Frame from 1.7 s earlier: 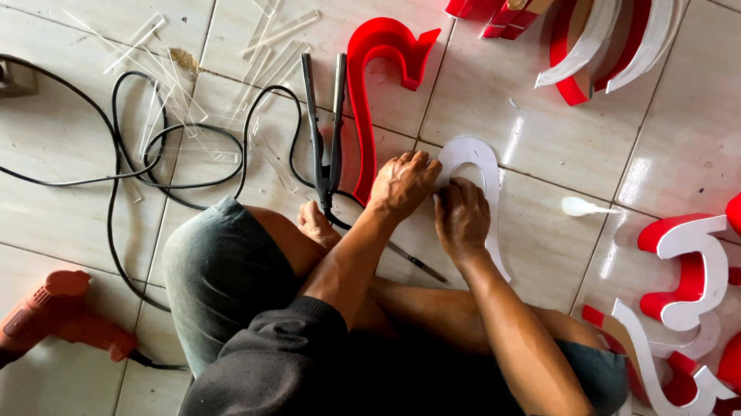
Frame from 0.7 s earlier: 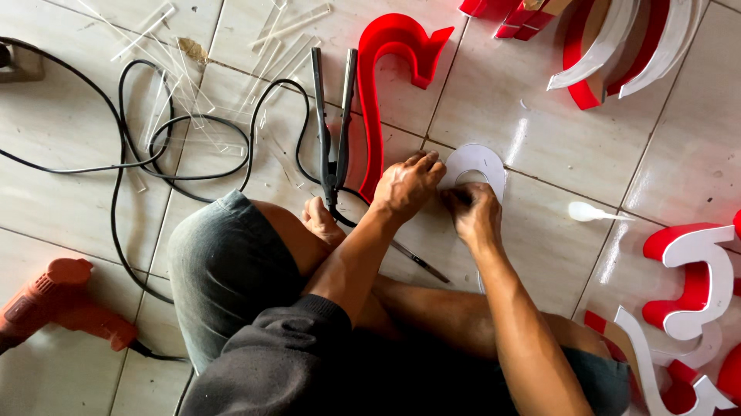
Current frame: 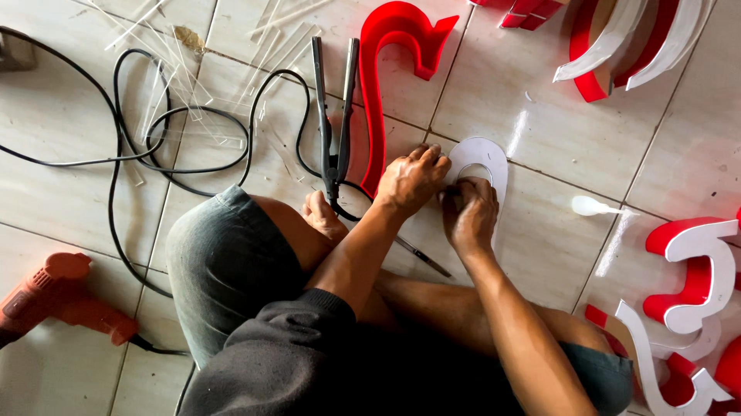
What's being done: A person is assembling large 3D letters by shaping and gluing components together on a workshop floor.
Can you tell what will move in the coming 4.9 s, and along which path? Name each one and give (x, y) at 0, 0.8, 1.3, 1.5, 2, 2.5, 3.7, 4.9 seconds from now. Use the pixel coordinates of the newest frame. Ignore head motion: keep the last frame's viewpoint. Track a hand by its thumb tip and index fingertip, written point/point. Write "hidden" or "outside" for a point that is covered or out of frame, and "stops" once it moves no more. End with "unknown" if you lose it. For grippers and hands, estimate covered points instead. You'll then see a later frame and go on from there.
small white glue bottle: (591, 207) (591, 207) (591, 207) (591, 207) (591, 207) (591, 207) (491, 199) (491, 213)
left hand: (437, 171)/(441, 164) (436, 169)/(441, 164) (432, 171)/(440, 166) (419, 176)/(430, 170) (442, 179)/(437, 177) (444, 180)/(442, 182) stops
right hand: (442, 196)/(449, 192) (447, 184)/(448, 190) (446, 187)/(452, 191) (445, 187)/(450, 191) (447, 187)/(447, 189) (534, 237)/(545, 251) (486, 214)/(488, 196) (494, 221)/(484, 206)

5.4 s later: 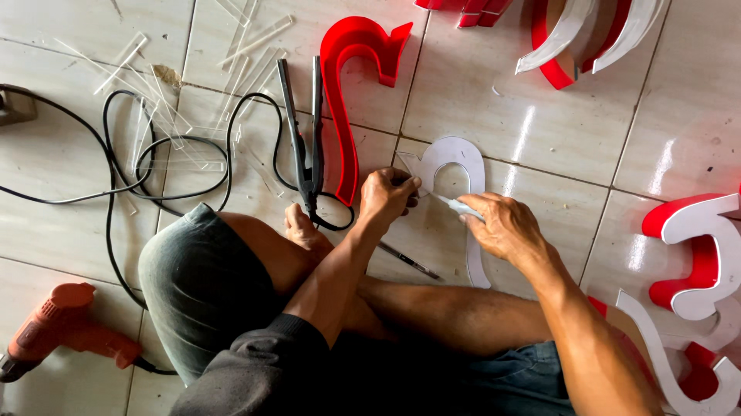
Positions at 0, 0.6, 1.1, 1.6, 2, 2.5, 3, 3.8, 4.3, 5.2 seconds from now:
flat white hook-shaped letter panel: (477, 185) (476, 178) (476, 181) (478, 187) (477, 188) (468, 193) (471, 195) (473, 184) (498, 163) (495, 163)
small white glue bottle: (462, 208) (455, 198) (475, 202) (550, 180) stops
left hand: (417, 180)/(411, 183) (418, 181)/(409, 182) (417, 181)/(408, 182) (415, 183)/(408, 184) (412, 182)/(408, 183) (410, 182)/(408, 182) (410, 184)/(409, 182) (398, 155)/(397, 148) (354, 122)/(362, 118) (376, 148)/(375, 144)
right hand: (465, 218)/(456, 202) (456, 209)/(450, 192) (480, 215)/(472, 200) (533, 187)/(549, 175) (542, 227)/(552, 216) (420, 186)/(401, 154) (426, 188)/(408, 160) (466, 212)/(486, 186) (489, 202)/(507, 171) (480, 191)/(497, 176)

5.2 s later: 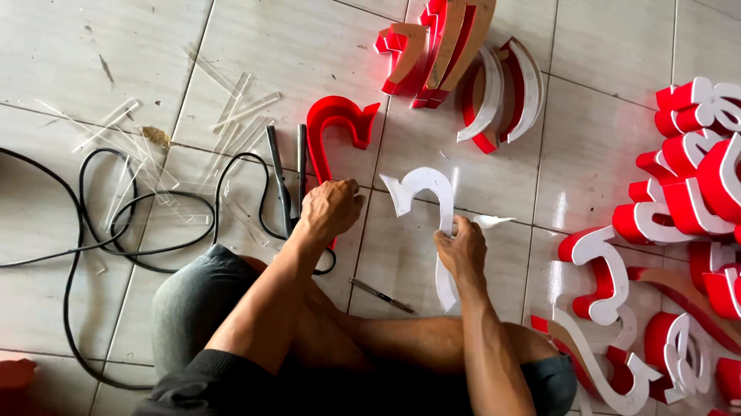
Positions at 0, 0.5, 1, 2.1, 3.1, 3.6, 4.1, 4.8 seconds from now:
flat white hook-shaped letter panel: (446, 213) (432, 204) (433, 192) stops
black hair straightener: (288, 185) (288, 185) (288, 185) (288, 185) (288, 185) (289, 182) outside (33, 282)
left hand: (357, 200)/(354, 198) (347, 207)/(343, 189) (205, 346)/(170, 311) (162, 408)/(190, 367) (228, 275)/(206, 252) (310, 230)/(292, 219) outside (91, 304)/(23, 285)
right hand: (439, 235)/(451, 222) (415, 243)/(436, 214) (536, 395)/(555, 372) outside (394, 292)/(399, 266) (338, 217)/(354, 185) (382, 251)/(387, 228) (335, 218)/(353, 186)

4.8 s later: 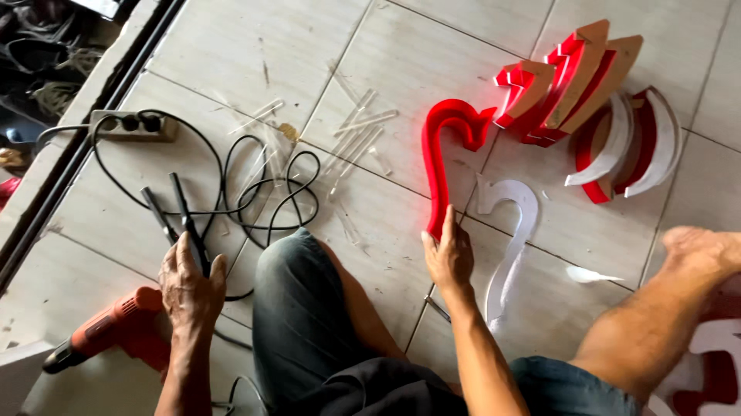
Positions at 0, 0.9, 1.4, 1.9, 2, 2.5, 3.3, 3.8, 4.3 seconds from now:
red hook-shaped letter shell: (433, 159) (426, 175) (432, 194) (460, 183) (458, 182) (464, 183) stops
clear acrylic strip: hidden (340, 188) (371, 215) (419, 229) (422, 230) (411, 236) (427, 239) (411, 214) (411, 214)
left hand: (220, 260)/(183, 232) (349, 226)/(346, 215) (367, 218)/(372, 216) (397, 226)/(406, 224) (396, 228)/(412, 216) (374, 213)/(383, 202) (403, 238)/(403, 240) (379, 209)/(376, 199) (182, 337)/(113, 334)
right hand: (426, 234)/(451, 208) (422, 283)/(423, 245) (449, 298)/(449, 266) (487, 273)/(501, 247) (477, 274)/(493, 250) (473, 272)/(484, 251) (442, 248)/(444, 248) (624, 304)/(641, 288) unknown

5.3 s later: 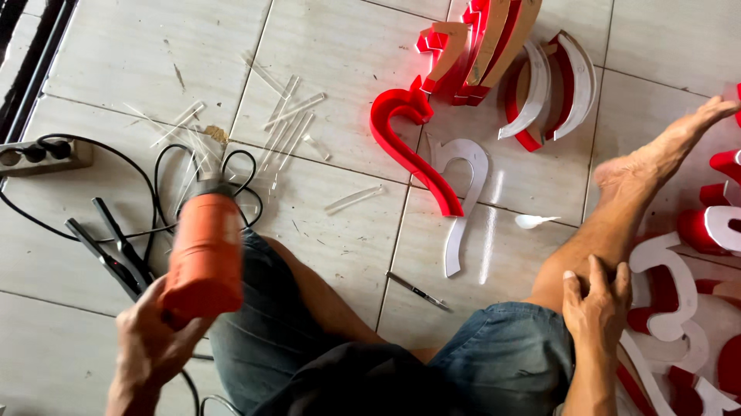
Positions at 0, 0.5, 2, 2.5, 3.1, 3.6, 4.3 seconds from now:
orange heat gun: (203, 260) (308, 203) (296, 197) (344, 185) (305, 200) (325, 186) (331, 178)
left hand: (212, 311)/(188, 288) (314, 240)/(303, 256) (302, 234)/(291, 252) (347, 222)/(336, 236) (310, 234)/(296, 253) (329, 220)/(317, 239) (336, 212)/(327, 228)

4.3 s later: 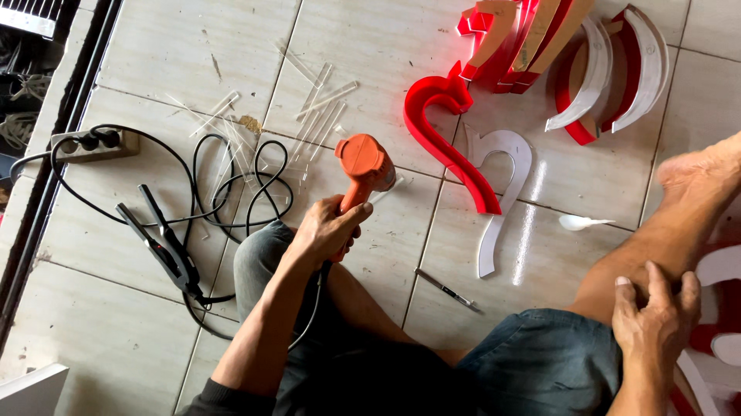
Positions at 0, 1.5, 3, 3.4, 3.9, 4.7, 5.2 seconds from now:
orange heat gun: (364, 171) (363, 176) (330, 202) (344, 193) (376, 166) (325, 205) (327, 203)
left hand: (368, 206)/(358, 222) (367, 212)/(355, 228) (335, 239)/(317, 260) (349, 230)/(334, 249) (378, 203)/(364, 219) (329, 243)/(312, 266) (331, 240)/(315, 260)

